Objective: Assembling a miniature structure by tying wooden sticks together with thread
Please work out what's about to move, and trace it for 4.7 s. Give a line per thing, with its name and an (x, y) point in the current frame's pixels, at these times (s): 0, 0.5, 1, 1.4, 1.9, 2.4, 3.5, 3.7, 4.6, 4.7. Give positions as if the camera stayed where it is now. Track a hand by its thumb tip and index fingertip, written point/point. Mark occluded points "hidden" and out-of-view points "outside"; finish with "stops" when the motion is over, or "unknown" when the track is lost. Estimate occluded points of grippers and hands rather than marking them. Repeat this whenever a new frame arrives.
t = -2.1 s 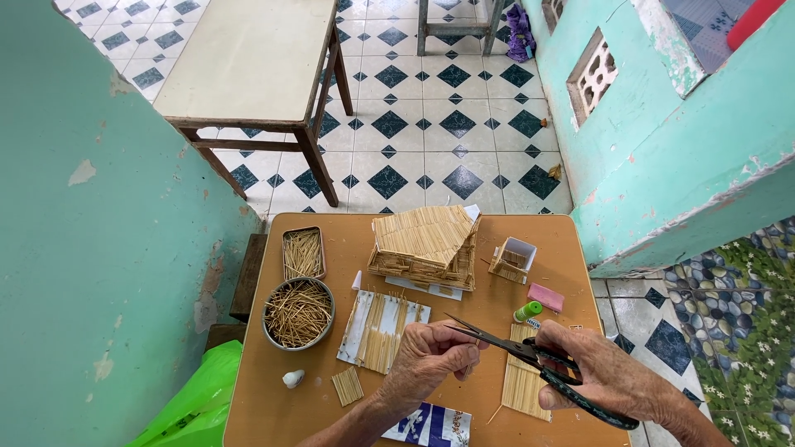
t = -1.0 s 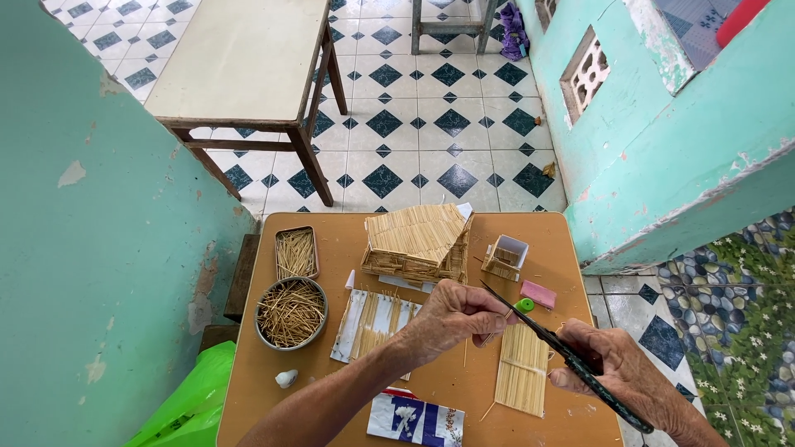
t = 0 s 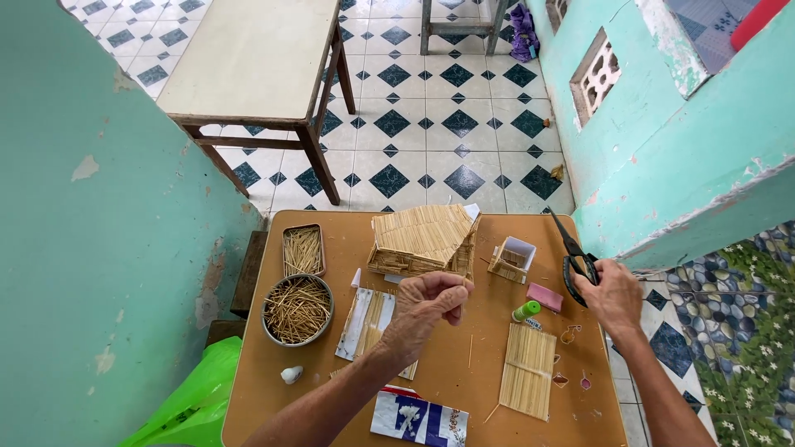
black scissors: (574, 255) (556, 244) stops
thin wooden stick: hidden hidden hidden (462, 310) (453, 319) (451, 306) (452, 316) (475, 327) (563, 383) (562, 383)
left hand: (464, 290)/(471, 290) (456, 304)/(463, 301) (462, 302)/(466, 299) (460, 314)/(463, 309) (449, 319)/(453, 316) (424, 314)/(424, 297) (372, 361)/(383, 348) (366, 372)/(375, 361) (499, 414)/(508, 366) (504, 415)/(509, 357)
right hand: (574, 275)/(593, 272) (550, 260)/(575, 258) (506, 307)/(507, 304) (459, 329)/(466, 319) (451, 330)/(456, 324) (460, 321)/(460, 320) (460, 330)/(456, 326) (481, 344)/(477, 339) (573, 386)/(569, 389) (562, 387)/(559, 391)

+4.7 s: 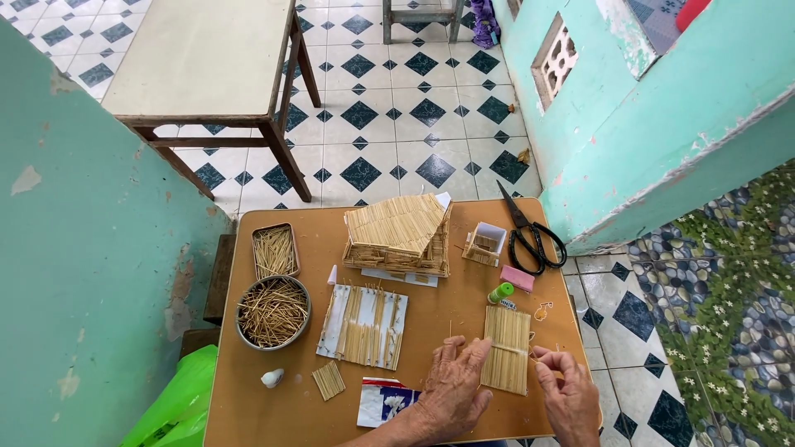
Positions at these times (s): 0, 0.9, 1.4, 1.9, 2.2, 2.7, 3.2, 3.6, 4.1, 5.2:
folded stick roof panel: (507, 349) (504, 358) (486, 365) (457, 365) (429, 370) (423, 394) (428, 394) (420, 384) (418, 381) (420, 374)
thin wooden stick: (539, 358) (533, 355) (524, 355) (502, 351) (473, 355) (441, 372) (437, 374) (432, 373) (431, 367) (428, 364)
left hand: (486, 395)/(487, 339) (478, 378)/(480, 344) (469, 374)/(473, 333) (439, 363)/(444, 329) (423, 367)/(425, 334) (429, 379)/(427, 348) (438, 379)/(435, 356) (436, 376)/(434, 353) (436, 374)/(435, 357) (432, 371)/(432, 356)
right hand: (539, 362)/(537, 366) (537, 366)/(532, 370) (527, 365)/(519, 369) (509, 362)/(501, 361) (480, 363)/(479, 359) (456, 369)/(452, 365) (454, 373)/(452, 371) (452, 371)/(447, 367) (453, 365)/(447, 367) (447, 365)/(444, 365)

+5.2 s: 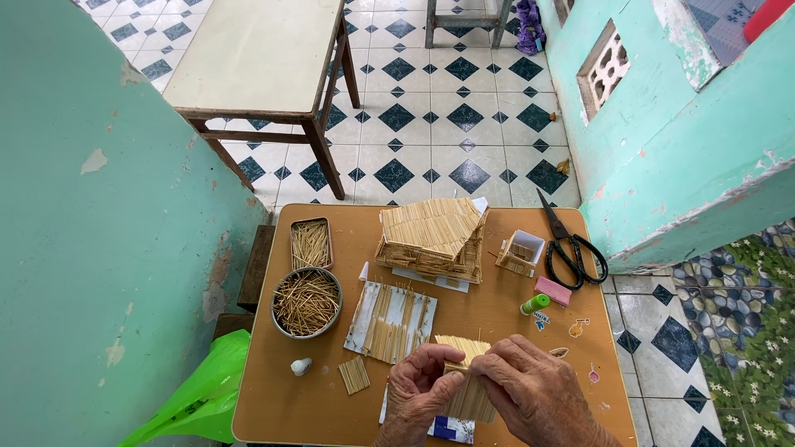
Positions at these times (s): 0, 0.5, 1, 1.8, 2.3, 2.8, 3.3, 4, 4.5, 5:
folded stick roof panel: (465, 371) (465, 372) (464, 372) (458, 369) (455, 367) (456, 368) (457, 367) (447, 360) stops
thin wooden stick: (458, 368) (459, 368) (457, 367) (450, 364) (445, 362) (447, 364) (448, 363) (441, 360) stops
left hand: (461, 375)/(461, 360) (462, 375)/(460, 362) (462, 377)/(460, 360) (455, 370)/(454, 361) (451, 366)/(450, 359) (451, 367)/(449, 360) (451, 366)/(450, 357) (447, 363)/(445, 350) stops
right hand: (478, 370)/(475, 370) (478, 370)/(474, 366) (474, 368)/(473, 368) (464, 364)/(465, 362) (458, 361)/(461, 361) (462, 363)/(464, 361) (463, 365)/(464, 363) (453, 359)/(461, 361) (453, 358)/(456, 360) (465, 360)/(463, 363)

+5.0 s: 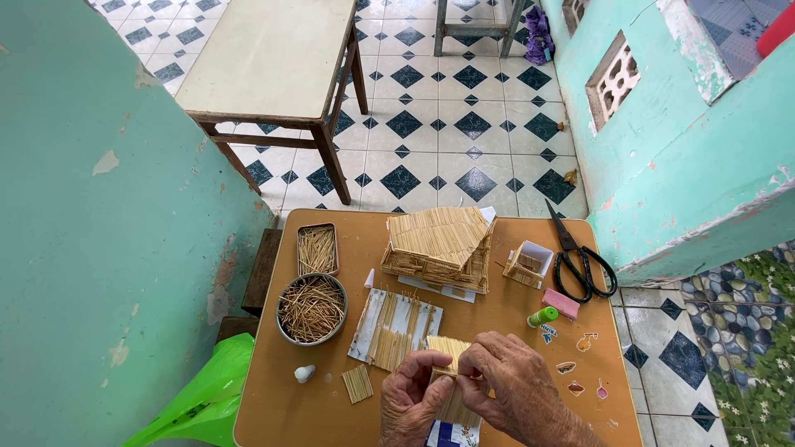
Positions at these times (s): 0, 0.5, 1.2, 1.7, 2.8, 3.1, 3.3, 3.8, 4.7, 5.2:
folded stick roof panel: (453, 374) (462, 378) (495, 361) (491, 356) (482, 351) stops
thin wooden stick: (447, 372) (489, 351) (531, 348) (522, 350) (482, 359) (471, 371) (467, 368) (468, 372) (479, 369) (483, 368)
left hand: (450, 378)/(449, 360) (450, 381)/(450, 357) (480, 361)/(488, 333) (477, 359)/(483, 331) (466, 363)/(477, 359) (463, 367)/(461, 365) (461, 366)/(460, 366) (465, 371)/(464, 371) (416, 362)/(422, 356) (430, 385)/(432, 371)
right hand: (471, 372)/(470, 376) (503, 362)/(502, 361) (547, 360)/(540, 354) (535, 359)/(529, 356) (488, 371)/(489, 362) (475, 377)/(479, 370) (471, 377)/(474, 372) (470, 378)/(472, 376) (518, 380)/(524, 379) (495, 370)/(495, 373)

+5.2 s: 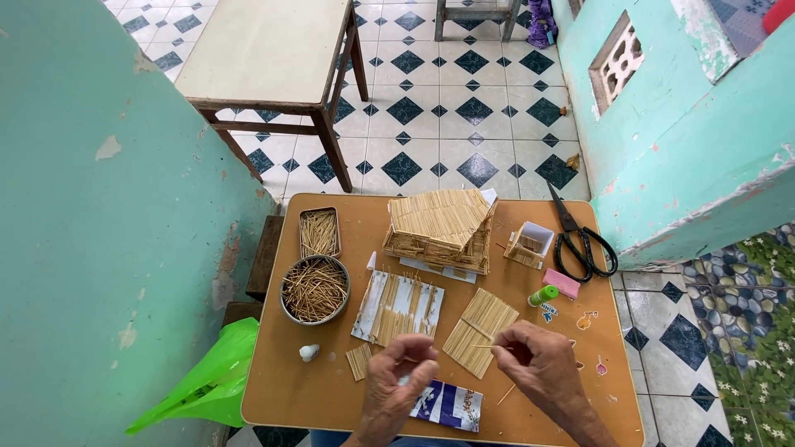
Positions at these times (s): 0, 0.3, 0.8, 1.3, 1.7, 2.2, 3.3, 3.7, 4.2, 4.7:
folded stick roof panel: (479, 332) (479, 332) (479, 332) (493, 317) stops
thin wooden stick: (484, 345) (451, 355) (416, 364) (400, 397) (404, 385) (401, 374) (406, 389) (416, 392) stops
blue and white carton piece: (441, 404) (441, 404) (441, 404) (441, 404) (441, 404) (441, 404) (428, 381) (433, 369) (422, 367) (422, 367)
left hand: (432, 361)/(434, 347) (453, 359)/(456, 354) (401, 358)/(406, 361) (393, 390)/(395, 392) (398, 381)/(398, 381) (396, 372)/(396, 370) (402, 387)/(403, 387) (410, 387)/(411, 387) stops
right hand: (496, 347)/(496, 350) (457, 357)/(460, 364) (462, 370)/(476, 337) (478, 356)/(490, 323) (434, 368)/(453, 322) (424, 354)/(436, 303) (448, 399)/(454, 361) (456, 370)/(456, 350) (427, 366)/(431, 359) (426, 369)/(430, 364)

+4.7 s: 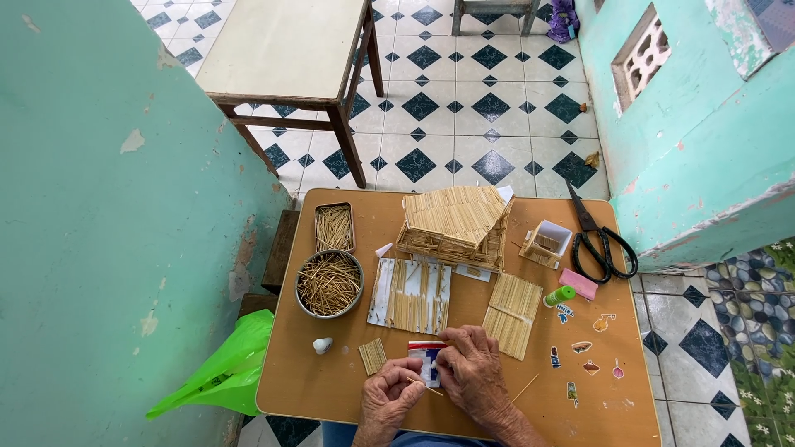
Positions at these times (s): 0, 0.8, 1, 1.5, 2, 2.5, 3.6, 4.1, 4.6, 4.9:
thin wooden stick: (429, 387) (429, 388) (429, 388) (431, 390) (448, 369) (481, 360) hidden hidden hidden hidden
blue and white carton piece: (427, 364) (427, 364) (427, 364) (427, 364) (463, 366) (454, 370) (442, 364) stops
left hand: (424, 384)/(424, 384) (424, 383)/(424, 385) (424, 383)/(422, 386) (426, 385)/(426, 388) (443, 364)/(443, 364) (472, 366)/(472, 369) (475, 408)/(471, 368) (477, 413)/(469, 367) (465, 411)/(466, 367) (460, 399)/(467, 366)
right hand: (438, 365)/(443, 360) (442, 370)/(445, 363) (449, 363)/(450, 357) (470, 355)/(471, 357) (494, 364)/(495, 356) (498, 366)/(492, 361) (479, 376)/(481, 371) (478, 378)/(480, 371) (483, 378)/(487, 367) (478, 373)/(480, 364)

